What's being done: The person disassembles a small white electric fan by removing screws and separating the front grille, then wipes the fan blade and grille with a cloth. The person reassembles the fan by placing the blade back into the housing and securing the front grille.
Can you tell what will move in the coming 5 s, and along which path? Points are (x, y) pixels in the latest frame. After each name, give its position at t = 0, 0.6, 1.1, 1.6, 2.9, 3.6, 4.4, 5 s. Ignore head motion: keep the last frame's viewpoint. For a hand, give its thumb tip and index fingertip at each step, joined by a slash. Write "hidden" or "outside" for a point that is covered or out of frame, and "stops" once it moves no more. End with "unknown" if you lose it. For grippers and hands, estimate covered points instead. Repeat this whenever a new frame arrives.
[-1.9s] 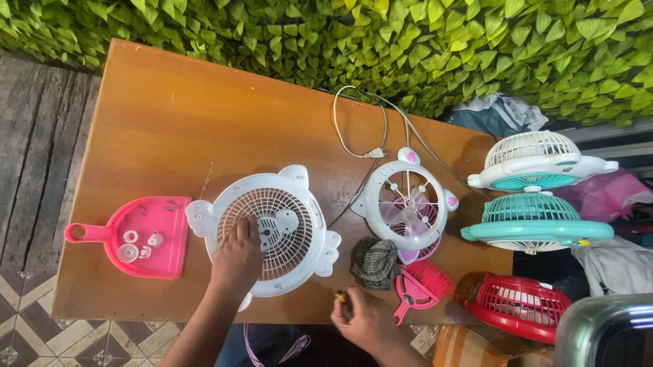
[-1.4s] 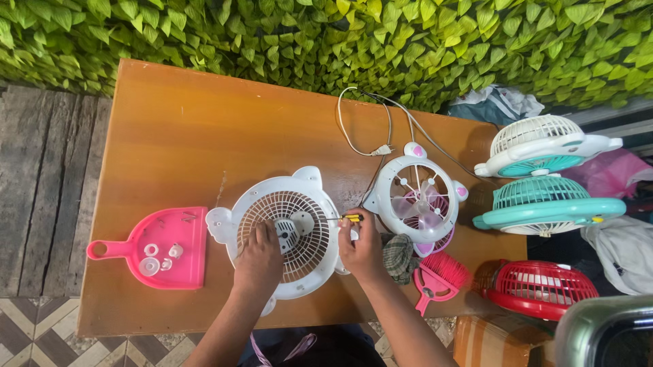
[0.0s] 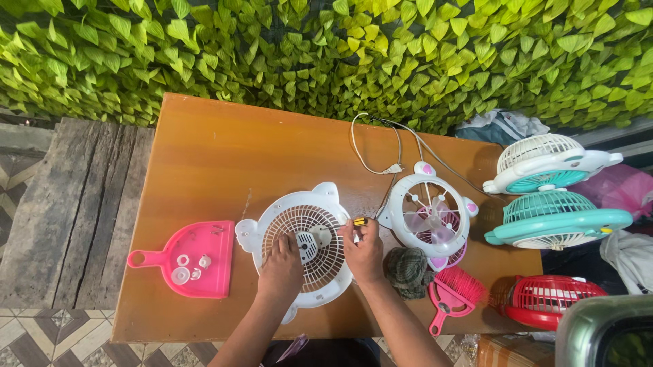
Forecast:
right hand: (345, 224)/(355, 224) (346, 225)/(354, 224) (348, 226)/(356, 225) (322, 226)/(335, 229) (324, 227)/(320, 207) (331, 228)/(326, 216) (322, 225)/(323, 206) (323, 231)/(323, 213)

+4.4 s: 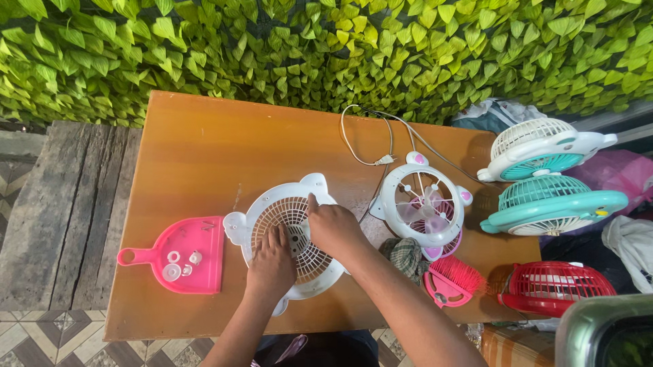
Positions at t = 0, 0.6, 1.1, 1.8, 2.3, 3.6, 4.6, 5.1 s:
yellow and black screwdriver: hidden hidden (386, 231) (364, 270) (363, 274) (368, 272) (340, 257) (321, 221)
left hand: (293, 259)/(278, 225) (295, 260)/(280, 225) (291, 245)/(286, 215) (165, 256)/(166, 253) (181, 235)/(177, 239) (190, 242)/(184, 243) (304, 268)/(302, 258) (290, 272)/(287, 267)
right hand: (313, 218)/(314, 199) (315, 224)/(314, 207) (382, 228)/(379, 218) (361, 270)/(362, 263) (359, 272)/(360, 265) (368, 273)/(366, 269) (333, 258)/(331, 260) (316, 225)/(318, 228)

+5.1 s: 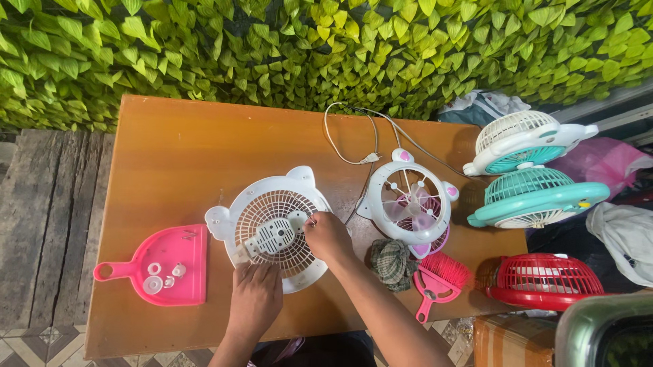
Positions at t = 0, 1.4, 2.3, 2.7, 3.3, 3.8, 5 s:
yellow and black screwdriver: (310, 221) hidden (330, 227) (323, 225) (326, 222) (325, 222) hidden
left hand: (279, 274)/(276, 270) (277, 275)/(276, 273) (280, 251)/(257, 221) stops
right hand: (305, 226)/(308, 229) (304, 223)/(311, 222) (321, 229)/(327, 223) (316, 227)/(322, 221) (318, 223)/(325, 218) (318, 223)/(324, 219) (307, 233)/(312, 218)

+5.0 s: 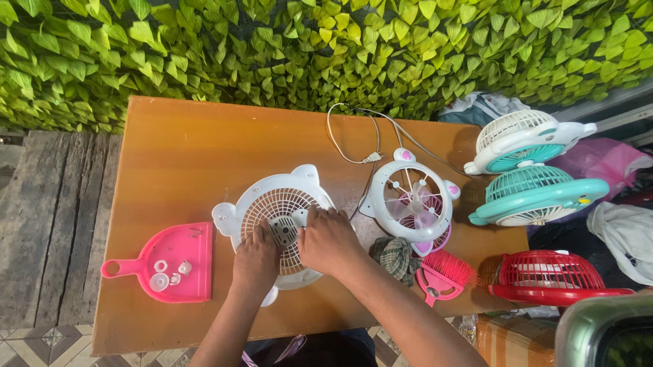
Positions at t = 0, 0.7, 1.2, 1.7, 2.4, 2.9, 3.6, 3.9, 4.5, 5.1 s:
yellow and black screwdriver: hidden hidden hidden hidden (368, 250) (368, 250) (363, 251) (364, 251) (368, 248) (282, 259)
left hand: (283, 250)/(261, 220) (283, 250)/(261, 219) (282, 247)/(260, 219) (283, 243)/(264, 214) (168, 251)/(167, 245) (146, 247)/(147, 245) (185, 245)/(191, 234) (185, 247)/(190, 239) (190, 245)/(186, 242) (264, 252)/(269, 252)
right hand: (310, 231)/(315, 217) (314, 233)/(306, 203) (305, 225)/(313, 203) (313, 222)/(318, 217) (383, 252)/(374, 249) (383, 253)/(374, 249) (379, 253)/(370, 250) (380, 253)/(370, 250) (383, 252)/(377, 247) (280, 264)/(280, 250)

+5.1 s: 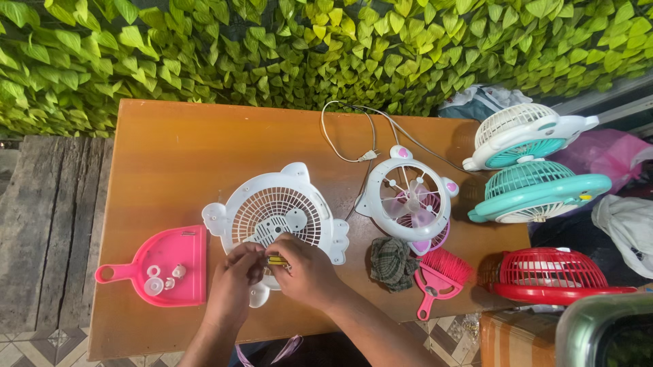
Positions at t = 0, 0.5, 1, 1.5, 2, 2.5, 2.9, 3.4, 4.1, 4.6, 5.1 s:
white bear-shaped fan grille: (276, 227) (276, 227) (280, 228) (281, 230) (282, 230) (281, 230) (280, 230) (280, 230) (278, 228) (284, 221) (284, 206)
yellow and black screwdriver: (273, 260) (270, 253) (243, 246) (242, 245) (245, 244) (246, 233) (271, 238) (260, 243) (240, 252) hidden hidden
left hand: (257, 253)/(262, 253) (243, 253)/(251, 255) (232, 256)/(240, 258) (233, 257)/(243, 255) (235, 257)/(245, 260) (236, 257)/(246, 262) (238, 261)/(246, 263) (236, 262)/(246, 263) (237, 261)/(244, 259) (246, 250)/(241, 252) (246, 230)/(240, 237)
right hand: (271, 265)/(271, 251) (272, 256)/(265, 246) (253, 250)/(245, 244) (258, 249)/(255, 243) (255, 243)/(256, 242) (253, 236)/(259, 232) (262, 242)/(267, 237) (256, 249)/(260, 239) (240, 256)/(259, 253) (246, 247)/(249, 233) (258, 224)/(257, 206)

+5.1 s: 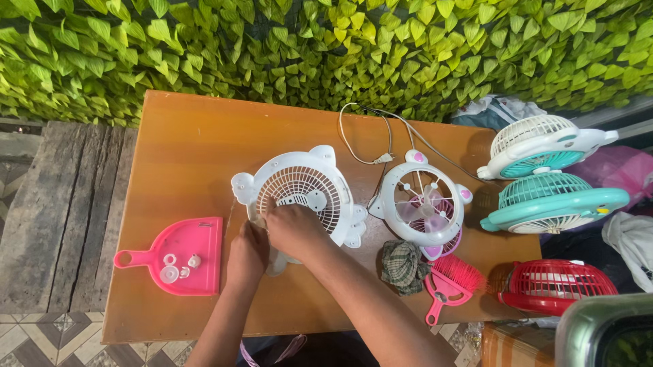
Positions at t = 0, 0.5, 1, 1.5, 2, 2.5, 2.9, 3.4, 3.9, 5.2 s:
yellow and black screwdriver: hidden hidden hidden hidden hidden (372, 259) (363, 269) (359, 270) (357, 270) (353, 270)
left hand: (261, 228)/(255, 234) (262, 230)/(256, 235) (261, 233)/(254, 234) (260, 234)/(252, 228) (260, 232)/(253, 232) (181, 244)/(181, 239) (197, 235)/(198, 224) (199, 232)/(196, 228) (199, 235)/(187, 237) (285, 222)/(290, 217)
right hand: (275, 221)/(274, 204) (269, 225)/(269, 212) (276, 228)/(277, 219) (278, 231)/(275, 222) (278, 228)/(280, 220) (380, 254)/(374, 254) (371, 266)/(364, 268) (367, 265)/(361, 268) stops

